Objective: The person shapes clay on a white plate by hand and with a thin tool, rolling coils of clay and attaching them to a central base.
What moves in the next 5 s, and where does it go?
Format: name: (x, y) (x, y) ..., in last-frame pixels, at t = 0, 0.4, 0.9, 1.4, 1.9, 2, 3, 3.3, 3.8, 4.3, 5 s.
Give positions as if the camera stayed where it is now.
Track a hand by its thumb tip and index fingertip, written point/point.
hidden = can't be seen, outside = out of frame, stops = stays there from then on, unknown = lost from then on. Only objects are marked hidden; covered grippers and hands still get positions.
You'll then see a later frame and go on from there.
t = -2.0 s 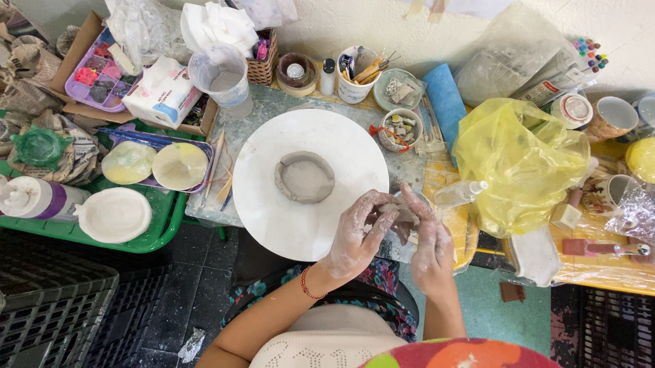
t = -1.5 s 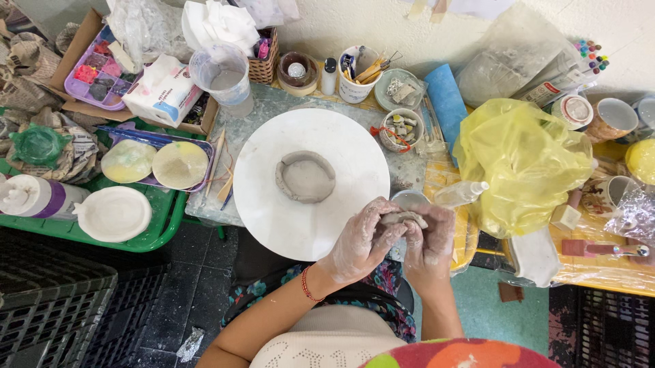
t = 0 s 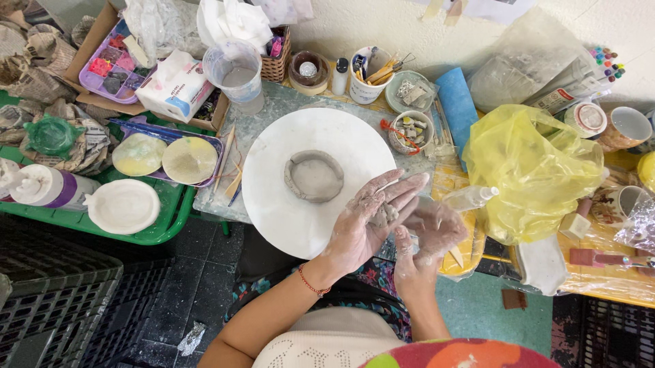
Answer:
small piece of gray clay: (384, 216) (396, 231) (384, 234) (393, 250) (399, 246) (404, 249) (413, 239) (415, 236) (403, 231) (389, 234) (379, 230)
left hand: (376, 193)/(400, 171) (388, 205)/(418, 192) (381, 208)/(412, 211) (386, 223)/(415, 235) (390, 226)/(424, 244) (389, 227)/(424, 243) (423, 244)/(435, 200) (382, 225)/(412, 174) (390, 222)/(406, 229) (355, 186)/(365, 211) (375, 189)/(371, 222)
right hand: (400, 226)/(428, 201) (388, 231)/(386, 215) (395, 240)/(391, 217) (404, 255)/(393, 226) (394, 246)/(389, 229) (395, 245)/(386, 232) (415, 238)/(390, 216) (404, 226)/(389, 229) (403, 245)/(388, 228) (400, 226)/(379, 210) (420, 229)/(406, 202)

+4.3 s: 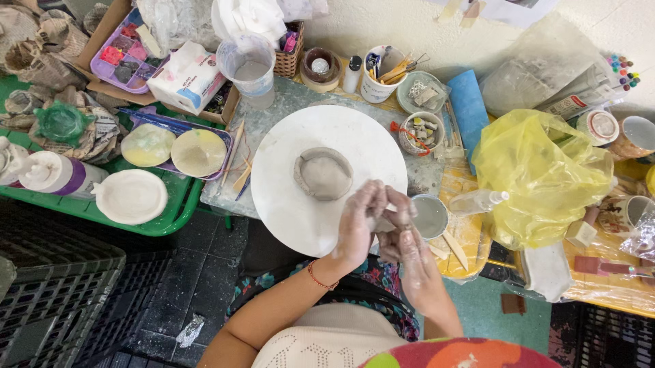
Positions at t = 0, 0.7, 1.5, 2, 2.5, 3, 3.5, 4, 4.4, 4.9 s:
small piece of gray clay: (394, 235) (386, 231) (373, 224) (365, 212) (358, 201) (361, 205) (370, 211) (378, 216) (375, 228) (384, 235)
left hand: (363, 186)/(372, 212) (382, 190)/(377, 223) (360, 167)/(408, 148) (325, 175)/(406, 155) (328, 173)/(392, 152) (351, 166)/(395, 162) (337, 167)/(342, 217) (337, 172)/(407, 179) (367, 192)/(425, 207) (360, 195)/(423, 200)
right hand: (405, 228)/(384, 212) (428, 231)/(413, 204) (388, 204)/(374, 146) (352, 210)/(349, 191) (369, 158)/(353, 180) (429, 176)/(400, 153) (415, 235)/(401, 215) (367, 229)/(423, 187) (386, 227)/(375, 209) (386, 233)/(389, 212)

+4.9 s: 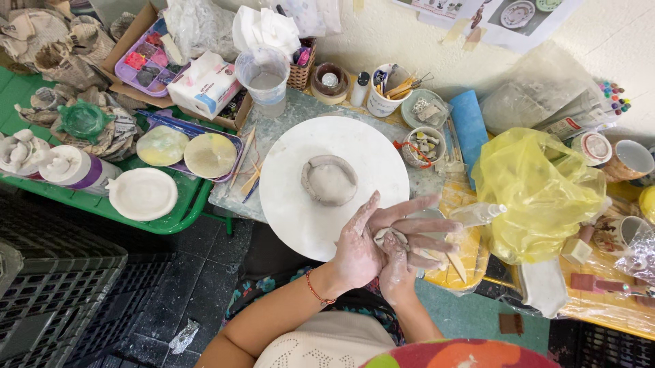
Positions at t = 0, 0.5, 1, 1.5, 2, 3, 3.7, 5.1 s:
left hand: (370, 198)/(430, 205) (355, 215)/(419, 197) (356, 201)/(404, 186) (362, 194)/(397, 163) (354, 206)/(414, 189) (364, 197)/(418, 192) (355, 195)/(416, 198) (393, 205)/(439, 202)
right hand: (392, 239)/(395, 219) (383, 243)/(400, 212) (378, 239)/(378, 228) (388, 244)/(377, 224) (383, 240)/(383, 222) (386, 245)/(382, 222) (394, 245)/(395, 224) (396, 248)/(394, 233)

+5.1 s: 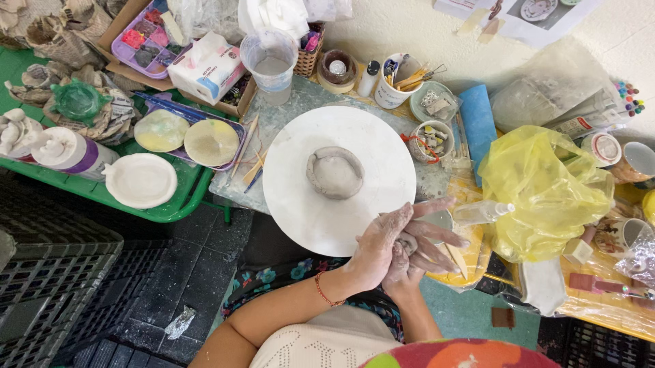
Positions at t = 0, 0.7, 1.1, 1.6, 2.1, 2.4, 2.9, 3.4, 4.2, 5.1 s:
small piece of gray clay: (405, 244) (397, 242) (392, 241) hidden hidden hidden hidden (391, 237) hidden hidden
left hand: (405, 206)/(451, 204) (405, 217)/(436, 190) (383, 199)/(429, 190) (403, 189)/(434, 187) (386, 203)/(408, 164) (373, 203)/(387, 157) (376, 206)/(394, 159) (374, 192)/(422, 202) (382, 200)/(414, 246) (378, 200)/(392, 160)
right hand: (399, 246)/(397, 230) (405, 246)/(393, 215) (389, 244)/(396, 216) (389, 250)/(421, 185) (400, 186)/(455, 143) (380, 183)/(452, 147) (370, 221)/(422, 161) (424, 230)/(404, 200) (400, 262)/(397, 248) (376, 224)/(386, 186)

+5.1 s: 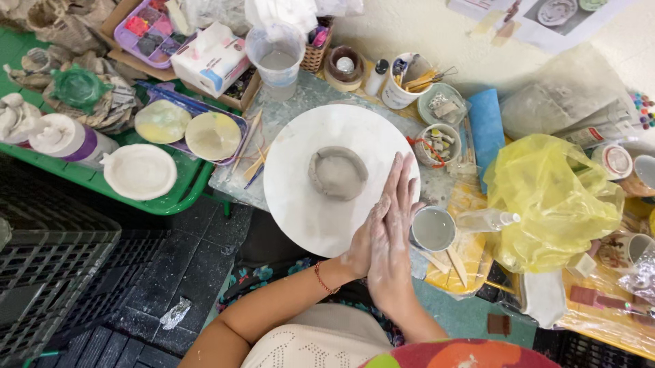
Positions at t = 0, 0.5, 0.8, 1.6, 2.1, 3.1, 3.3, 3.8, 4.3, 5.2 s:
small piece of gray clay: hidden (372, 241) (382, 239) (379, 234) (362, 222) (380, 238) (360, 232) (365, 192) (366, 187) (359, 183)
left hand: (385, 201)/(400, 160) (358, 193)/(383, 154) (365, 203)/(374, 152) (354, 201)/(380, 162) (333, 182)/(374, 147) (362, 204)/(401, 190) (336, 208)/(376, 195) (357, 205)/(353, 181) (359, 201)/(352, 182) (353, 198)/(350, 182)
right hand: (381, 226)/(393, 186) (391, 195)/(448, 167) (416, 222)/(459, 167) (403, 206)/(431, 166) (478, 229)/(466, 174) (448, 207)/(432, 179) (355, 249)/(377, 221) (380, 198)/(376, 181) (382, 186)/(379, 171) (383, 178)/(366, 167)

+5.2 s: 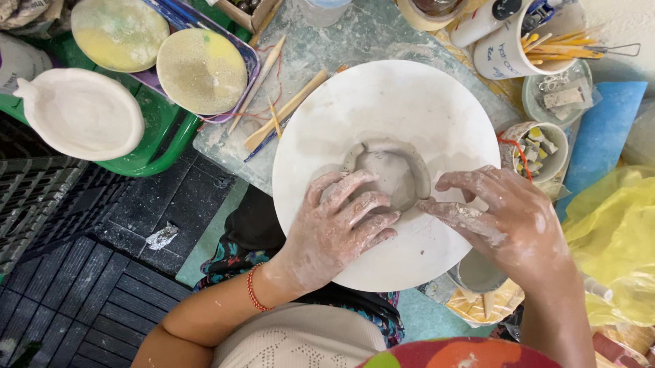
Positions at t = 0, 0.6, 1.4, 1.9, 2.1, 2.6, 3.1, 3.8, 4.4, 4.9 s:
small piece of gray clay: (405, 214) (409, 214) (404, 216) (402, 215) (403, 218) (399, 210) (399, 210) (388, 216) (378, 207) (373, 206)
left hand: (391, 237)/(393, 216) (383, 235)/(383, 217) (379, 238)/(380, 218) (376, 235)/(391, 200) (375, 239)/(375, 215) (377, 241)/(388, 152) (379, 231)/(379, 128) (365, 163)/(342, 82) (359, 167)/(348, 95) (364, 160)/(363, 92)
right hand: (445, 221)/(426, 204) (436, 219)/(424, 193) (428, 221)/(420, 194) (427, 221)/(425, 201) (429, 222)/(425, 193) (433, 231)/(435, 168) (445, 299)/(482, 262) (404, 193)/(435, 150) (360, 211)/(383, 196) (356, 209)/(366, 199)

